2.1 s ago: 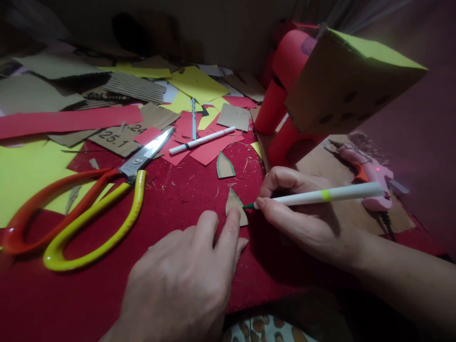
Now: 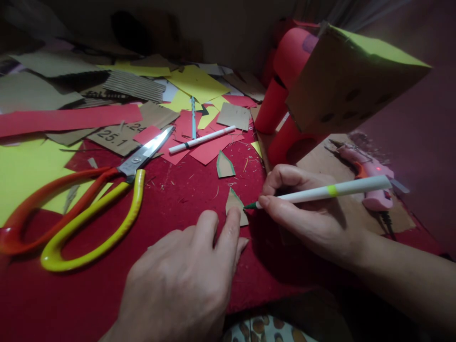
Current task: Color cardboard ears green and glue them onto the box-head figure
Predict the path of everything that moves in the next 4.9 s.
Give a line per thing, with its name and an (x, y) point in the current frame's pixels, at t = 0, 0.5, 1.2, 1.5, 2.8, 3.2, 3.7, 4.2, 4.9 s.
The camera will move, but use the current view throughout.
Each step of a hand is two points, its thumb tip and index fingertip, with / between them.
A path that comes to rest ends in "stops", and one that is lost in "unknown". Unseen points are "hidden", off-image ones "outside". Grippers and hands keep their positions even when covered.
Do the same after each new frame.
white marker with green tip: (321, 193) (321, 195) (321, 198) (321, 197) (329, 212) (331, 214) (327, 210) (328, 210) (331, 206)
right hand: (265, 203)/(270, 209) (266, 205)/(270, 210) (264, 208)/(270, 215) (266, 207)/(270, 214) (272, 218)/(271, 221) (273, 221)/(271, 224) (271, 213)/(270, 216) (270, 215)/(269, 218) (272, 210)/(271, 214)

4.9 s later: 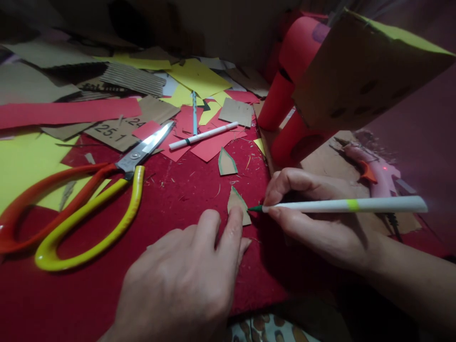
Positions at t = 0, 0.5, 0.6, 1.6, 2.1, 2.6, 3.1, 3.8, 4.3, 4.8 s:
right hand: (276, 210)/(275, 213) (274, 209)/(273, 214) (272, 205)/(272, 210) (274, 212)/(274, 217) (277, 219)/(274, 223) (278, 220)/(275, 227) (279, 220)/(278, 227) (278, 217)/(281, 225) (277, 215)/(281, 225) (275, 213)/(278, 223)

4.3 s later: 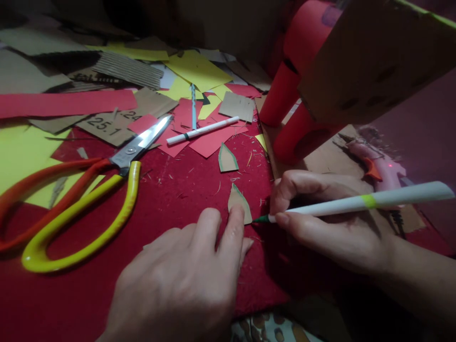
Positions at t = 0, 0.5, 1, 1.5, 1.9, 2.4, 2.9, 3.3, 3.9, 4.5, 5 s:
white marker with green tip: (356, 203) (355, 203) (358, 203) (348, 202) (341, 211) (344, 202) (339, 202) (334, 203) (337, 206) (336, 210) (337, 211)
right hand: (280, 214)/(285, 224) (278, 211)/(282, 222) (278, 210)/(281, 214) (281, 215)/(283, 221) (278, 222)/(279, 226) (281, 215)/(286, 217) (281, 220)/(285, 223) (277, 212)/(281, 214) (279, 215)/(282, 217) stops

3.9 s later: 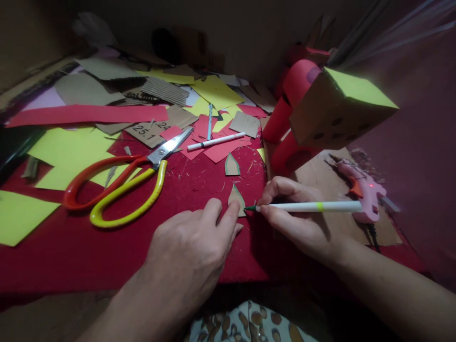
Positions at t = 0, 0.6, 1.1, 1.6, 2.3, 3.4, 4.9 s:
white marker with green tip: (307, 207) (306, 210) (306, 210) (307, 206) (307, 208) (307, 210) (315, 201)
left hand: (237, 225)/(239, 198) (233, 224)/(238, 198) (232, 225)/(237, 197) (232, 227)/(238, 199) (229, 228)/(239, 200) (224, 228)/(236, 201) (235, 231)/(238, 198)

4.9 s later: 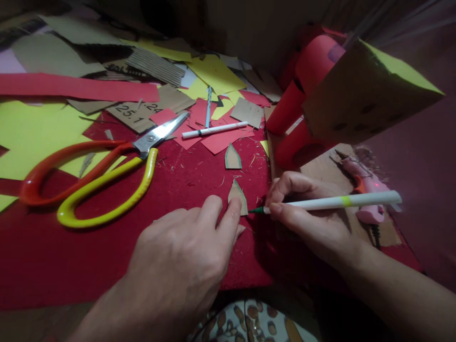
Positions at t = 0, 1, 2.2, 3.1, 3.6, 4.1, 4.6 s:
white marker with green tip: (331, 202) (324, 207) (326, 209) (321, 208) (321, 203) (325, 202) (324, 206)
left hand: (236, 232)/(240, 195) (234, 230)/(239, 196) (226, 230)/(236, 198) (229, 232)/(234, 198) stops
right hand: (271, 206)/(276, 213) (271, 207)/(272, 213) (270, 210)/(272, 215) (266, 203)/(268, 206) (265, 200)/(269, 205) (267, 199)/(272, 206) (267, 208)/(271, 214)

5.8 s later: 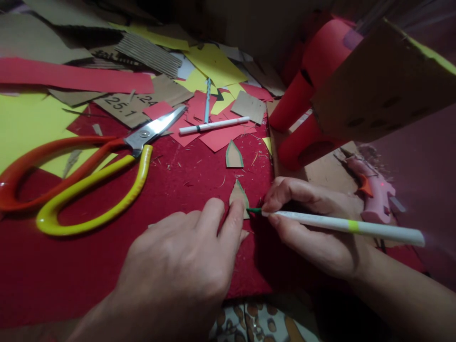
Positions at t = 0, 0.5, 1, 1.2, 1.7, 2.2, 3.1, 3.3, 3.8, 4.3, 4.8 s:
white marker with green tip: (338, 224) (337, 219) (337, 220) (336, 219) (334, 218) (339, 216) (322, 212) (332, 204) (352, 215) (314, 209) (308, 203)
left hand: (230, 236)/(237, 198) (232, 239)/(241, 200) (232, 238)/(238, 198) (231, 235)/(238, 195) (235, 240)/(238, 196) (239, 240)/(240, 196) (237, 238)/(240, 195) (239, 236)/(238, 195) (236, 223)/(232, 189) (239, 223)/(222, 200) (241, 224)/(221, 207)
right hand: (274, 214)/(271, 217) (274, 213)/(273, 217) (275, 210)/(274, 213) (272, 208)/(273, 211) (274, 206)/(274, 210) (275, 206)/(274, 209) (264, 199)/(266, 202) (267, 194)/(269, 194) (292, 190)/(285, 187) (282, 196)/(275, 196) (280, 194)/(275, 198)

